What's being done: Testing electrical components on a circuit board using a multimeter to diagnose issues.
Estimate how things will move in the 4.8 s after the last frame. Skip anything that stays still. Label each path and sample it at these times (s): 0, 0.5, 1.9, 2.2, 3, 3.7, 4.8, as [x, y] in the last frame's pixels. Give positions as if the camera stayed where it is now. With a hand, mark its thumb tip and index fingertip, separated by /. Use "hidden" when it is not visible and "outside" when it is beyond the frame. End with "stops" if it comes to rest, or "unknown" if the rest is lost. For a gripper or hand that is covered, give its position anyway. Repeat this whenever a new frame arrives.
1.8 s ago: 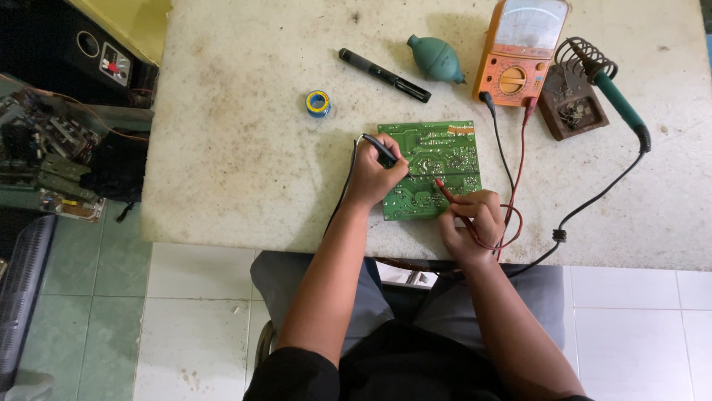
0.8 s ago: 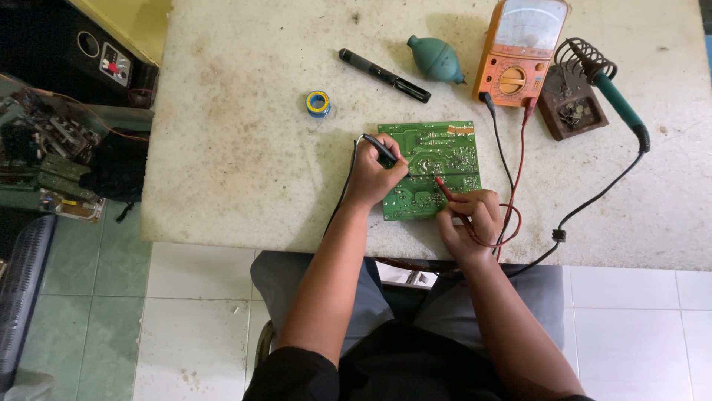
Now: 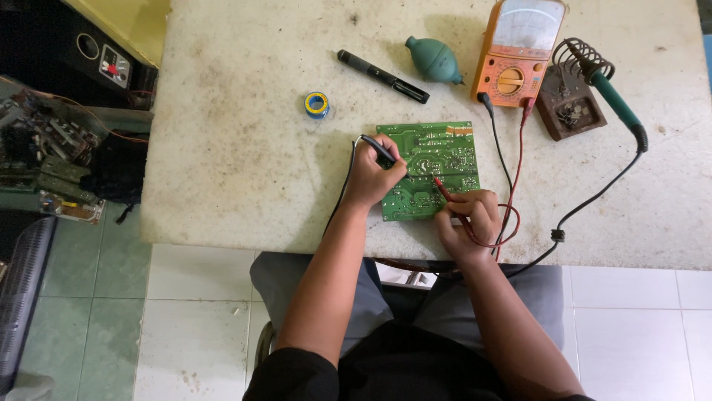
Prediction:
black multimeter probe: [383, 151] [361, 156] [378, 156] stops
red multimeter probe: [449, 198] [451, 199] [450, 198] [451, 198] [450, 199] [450, 198] [438, 221]
left hand: [403, 166]/[398, 164] [382, 160]/[363, 138] [396, 166]/[383, 136] stops
right hand: [455, 205]/[451, 210] [456, 204]/[450, 209] [456, 204]/[450, 209] [456, 204]/[450, 208] [455, 204]/[451, 209] [455, 204]/[450, 209] [445, 223]/[442, 233]

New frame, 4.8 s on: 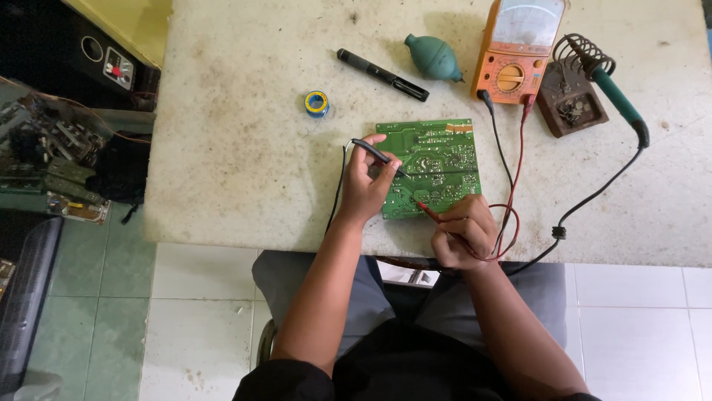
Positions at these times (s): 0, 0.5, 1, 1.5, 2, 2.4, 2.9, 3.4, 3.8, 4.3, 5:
black multimeter probe: [378, 154] [378, 153] [378, 153] [358, 147] [372, 148] stops
left hand: [397, 163]/[385, 139] [397, 163]/[385, 139] [397, 164]/[385, 140] [374, 153]/[351, 125] [386, 157]/[382, 137] stops
right hand: [444, 220]/[442, 230] [443, 220]/[440, 229] [443, 221]/[442, 229] [442, 220]/[442, 228] [444, 221]/[442, 228] [444, 220]/[443, 229] [443, 221]/[442, 228] [445, 221]/[442, 228] [444, 221]/[443, 228] [448, 219]/[446, 226] [430, 220]/[429, 229]

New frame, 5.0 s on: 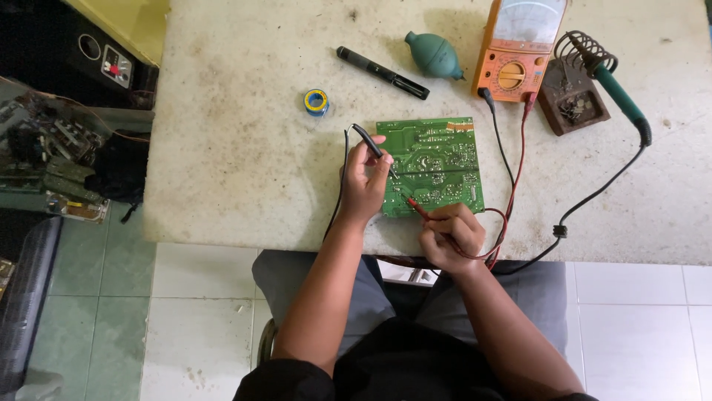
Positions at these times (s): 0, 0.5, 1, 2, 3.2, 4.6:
red multimeter probe: [427, 217] [426, 216] [427, 216] [426, 216] [438, 212] [503, 188]
left hand: [386, 157]/[382, 140] [387, 158]/[383, 141] [397, 170]/[396, 151] stops
right hand: [430, 219]/[429, 228] [429, 220]/[429, 229] [431, 220]/[430, 228] [430, 221]/[430, 228] [433, 217]/[442, 225] [502, 183]/[500, 186]

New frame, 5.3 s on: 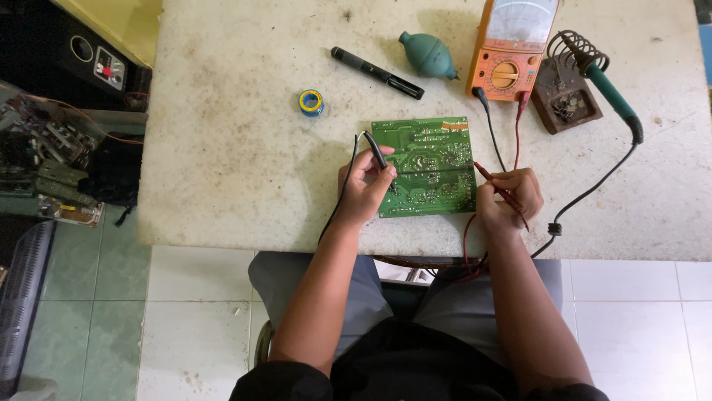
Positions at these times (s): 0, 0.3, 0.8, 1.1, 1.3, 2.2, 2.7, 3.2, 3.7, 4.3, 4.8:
black multimeter probe: [378, 155] [378, 154] [378, 155] [378, 154] [379, 154] [364, 150] [370, 151] stops
red multimeter probe: [497, 187] [493, 186] [491, 188] [491, 187] [491, 187] [490, 187] [489, 186] [489, 186] [472, 192] [464, 196] [464, 196]
left hand: [393, 169]/[393, 151] [393, 169]/[392, 151] [393, 169]/[392, 152] [393, 169]/[393, 152] [393, 169]/[393, 152] [380, 157]/[376, 141] [385, 159]/[382, 143] stops
right hand: [496, 181]/[494, 184] [489, 181]/[490, 183] [488, 181]/[487, 185] [487, 181]/[487, 185] [488, 181]/[486, 184] [488, 182]/[485, 184] [489, 182]/[486, 185] [488, 182]/[486, 185] [468, 189]/[468, 193] [459, 190]/[460, 196] [460, 192]/[461, 196]

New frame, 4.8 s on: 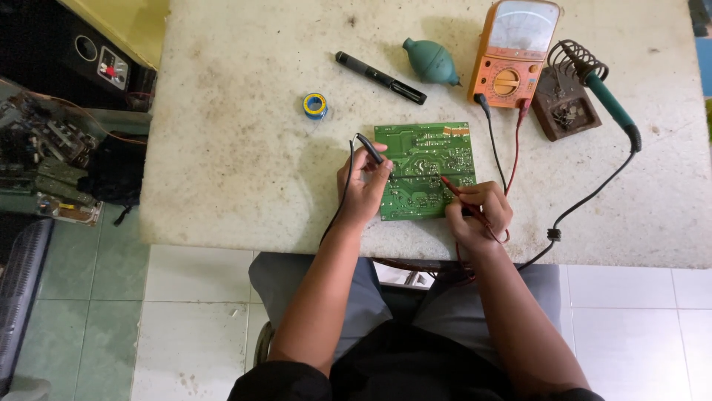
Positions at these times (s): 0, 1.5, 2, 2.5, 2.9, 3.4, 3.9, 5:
red multimeter probe: [465, 200] [464, 200] [465, 199] [478, 192] [462, 178] [482, 169] [468, 169] [468, 169]
right hand: [461, 196]/[462, 200] [462, 196]/[461, 200] [461, 195]/[461, 201] [469, 188]/[477, 194] [459, 171]/[460, 175] [477, 171]/[486, 171] [464, 172]/[474, 168] [463, 171]/[472, 167]

